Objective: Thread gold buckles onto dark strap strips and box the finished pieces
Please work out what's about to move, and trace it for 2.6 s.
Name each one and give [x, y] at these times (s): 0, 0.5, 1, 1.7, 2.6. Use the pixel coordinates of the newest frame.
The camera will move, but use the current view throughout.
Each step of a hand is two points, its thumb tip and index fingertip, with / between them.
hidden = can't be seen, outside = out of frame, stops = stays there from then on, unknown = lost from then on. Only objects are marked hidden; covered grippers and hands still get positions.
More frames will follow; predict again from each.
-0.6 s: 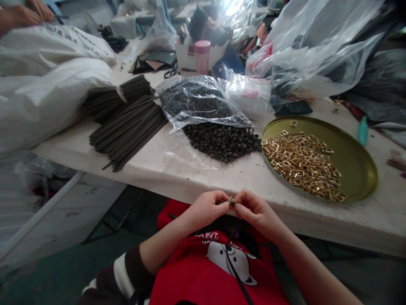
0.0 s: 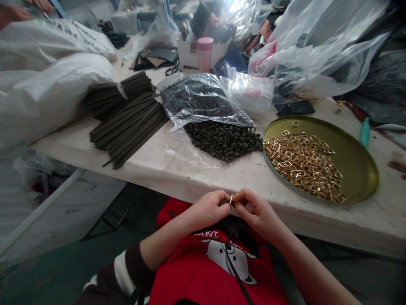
dark strap strip: [228, 202] [228, 200] [228, 200] [227, 196] [226, 190]
left hand: [229, 207]/[233, 208] [229, 204]/[236, 204] [226, 205]/[235, 203] [225, 200]/[232, 200] [230, 193]/[232, 190]
right hand: [236, 204]/[233, 205] [238, 202]/[235, 197] [234, 209]/[230, 195] [236, 203]/[229, 195] [232, 190]/[233, 181]

